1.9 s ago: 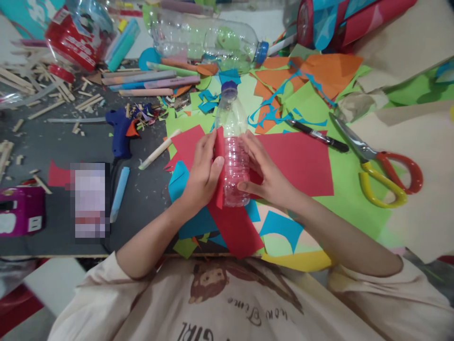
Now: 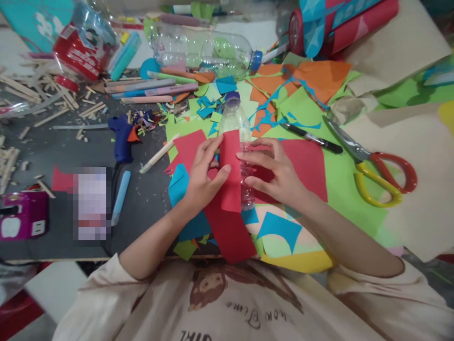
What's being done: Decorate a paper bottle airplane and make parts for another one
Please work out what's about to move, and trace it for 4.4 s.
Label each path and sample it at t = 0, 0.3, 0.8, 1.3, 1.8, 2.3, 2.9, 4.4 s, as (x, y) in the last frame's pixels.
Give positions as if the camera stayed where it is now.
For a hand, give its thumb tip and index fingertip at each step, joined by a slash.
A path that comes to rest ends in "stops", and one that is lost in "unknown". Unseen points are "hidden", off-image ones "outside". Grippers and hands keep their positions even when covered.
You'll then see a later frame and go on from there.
clear plastic bottle with purple cap: (235, 125) (235, 121) (228, 120) (228, 120) (227, 117) (227, 111) (225, 118) (226, 124)
wide red paper sheet: (231, 170) (229, 169) (228, 168) (228, 172) (227, 173) (228, 169) (226, 171) (226, 186)
left hand: (230, 167)/(226, 136) (230, 169)/(227, 137) (226, 168)/(224, 135) (217, 163)/(220, 134) (217, 158)/(225, 142) (225, 160)/(226, 147) (232, 170)/(217, 141) (235, 174)/(231, 151)
right hand: (242, 183)/(233, 160) (244, 183)/(234, 160) (241, 182)/(231, 162) (234, 188)/(230, 162) (237, 193)/(239, 160) (242, 185)/(239, 156) (241, 187)/(238, 152) (246, 182)/(240, 153)

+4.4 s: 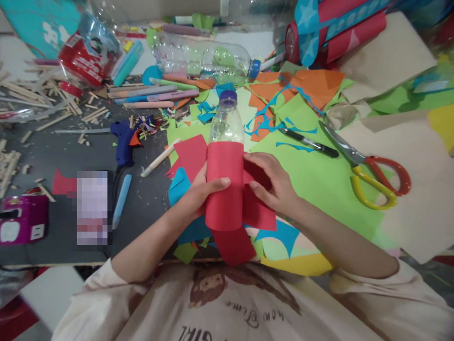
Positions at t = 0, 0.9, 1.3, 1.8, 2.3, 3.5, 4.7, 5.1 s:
clear plastic bottle with purple cap: (226, 129) (246, 144) (245, 145) (244, 141) (217, 123) (220, 123) (232, 137) (233, 137)
wide red paper sheet: (226, 189) (235, 201) (236, 202) (236, 198) (233, 177) (234, 178) (234, 191) (232, 195)
left hand: (235, 178)/(231, 154) (244, 190)/(244, 167) (246, 190)/(244, 172) (240, 184)/(240, 172) (235, 175)/(220, 149) (232, 168)/(219, 144) unknown
right hand: (246, 186)/(240, 157) (257, 162)/(256, 159) (257, 164)/(252, 167) (263, 157)/(260, 163) (261, 152)/(251, 160) (244, 164)/(241, 154) (233, 192)/(236, 162) (235, 194)/(234, 163)

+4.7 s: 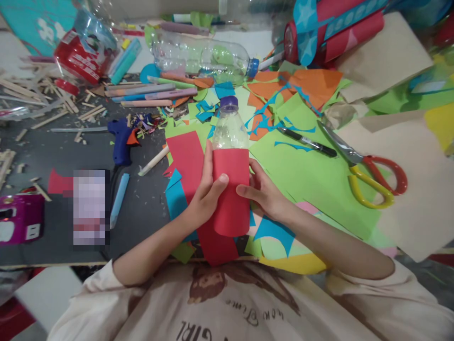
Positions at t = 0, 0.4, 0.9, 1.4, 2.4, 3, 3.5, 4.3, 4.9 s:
clear plastic bottle with purple cap: (231, 135) (232, 136) (257, 115) (251, 118) (228, 115) (192, 129) (193, 196) (239, 210) (241, 209)
wide red paper sheet: (232, 190) (230, 194) (245, 171) (242, 176) (234, 172) (228, 169) (247, 179) (236, 152) (237, 149)
right hand: (231, 191)/(234, 161) (233, 193)/(232, 162) (249, 168)/(253, 147) (245, 180)/(247, 156) (246, 167)/(245, 155) (235, 186)/(232, 160) (255, 194)/(242, 164) (249, 168)/(244, 137) (243, 168)/(232, 162)

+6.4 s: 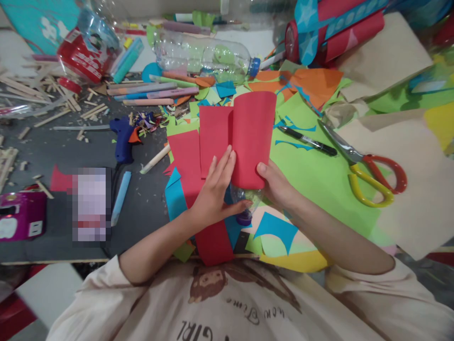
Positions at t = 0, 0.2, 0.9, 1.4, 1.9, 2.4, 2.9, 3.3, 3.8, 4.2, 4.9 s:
clear plastic bottle with purple cap: (246, 197) (246, 197) (242, 200) (257, 204) (259, 207) (258, 202) (255, 209) (255, 205) stops
wide red paper sheet: (249, 139) (250, 140) (253, 143) (255, 146) (257, 150) (265, 143) (255, 151) (257, 148) (258, 148) stops
left hand: (251, 208)/(235, 152) (251, 208)/(236, 151) (255, 217)/(238, 156) (259, 219)/(243, 159) (221, 192)/(215, 149) (237, 190)/(249, 168) (246, 192)/(239, 176) (257, 211)/(254, 167) (261, 222)/(249, 160) (260, 221)/(249, 161) (263, 221)/(250, 159)
right hand: (254, 162)/(236, 147) (256, 161)/(235, 147) (248, 175)/(237, 162) (264, 158)/(246, 159) (262, 161)/(248, 156) (269, 152)/(251, 155) (254, 165)/(246, 153) (257, 160)/(249, 149) (259, 159)/(249, 155) (258, 160)/(247, 155) (276, 148)/(250, 150)

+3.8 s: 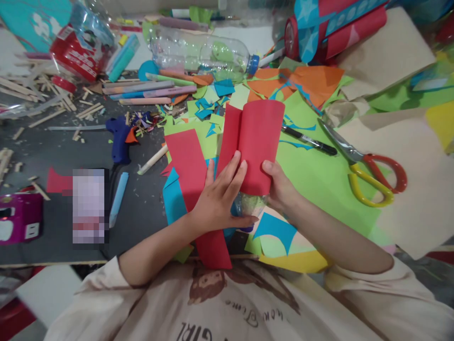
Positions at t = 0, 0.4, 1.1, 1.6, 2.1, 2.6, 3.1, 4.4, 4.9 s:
clear plastic bottle with purple cap: (250, 205) (249, 204) (252, 203) (253, 204) (252, 202) (252, 202) (260, 206) (256, 208) (261, 198)
wide red paper sheet: (257, 148) (258, 146) (258, 145) (258, 145) (256, 145) (254, 145) (257, 147) (259, 149) (266, 139)
right hand: (258, 160)/(247, 155) (257, 160)/(246, 155) (275, 148)/(249, 150) (280, 138)/(250, 146) (278, 142)/(259, 151) (253, 162)/(251, 150) (263, 161)/(255, 155) (258, 162)/(247, 153) (268, 150)/(258, 144)

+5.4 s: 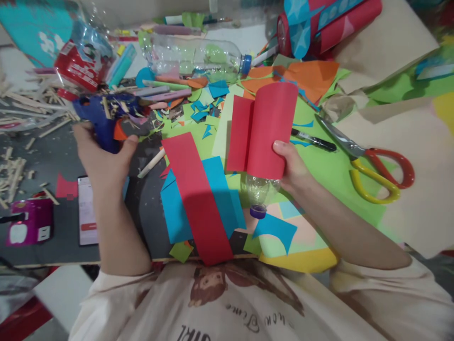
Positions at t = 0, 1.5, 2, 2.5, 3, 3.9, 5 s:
clear plastic bottle with purple cap: (260, 190) (260, 187) (260, 187) (261, 189) (264, 193) (269, 201) (271, 202)
wide red paper sheet: (268, 131) (266, 127) (267, 127) (264, 129) (261, 133) (255, 142) (252, 147)
blue hot glue gun: (106, 113) (192, 150) (192, 151) (190, 151) (186, 148) (170, 136) (160, 129)
left hand: (138, 140)/(108, 127) (186, 167)/(178, 155) (186, 167)/(178, 158) (183, 165)/(176, 157) (181, 162)/(177, 152) (170, 154)/(165, 138) (163, 148)/(155, 133)
right hand: (267, 140)/(259, 138) (270, 137)/(260, 136) (268, 138)/(259, 137) (267, 139)/(258, 139) (262, 144)/(256, 144) (260, 153)/(250, 143) (259, 158)/(251, 150)

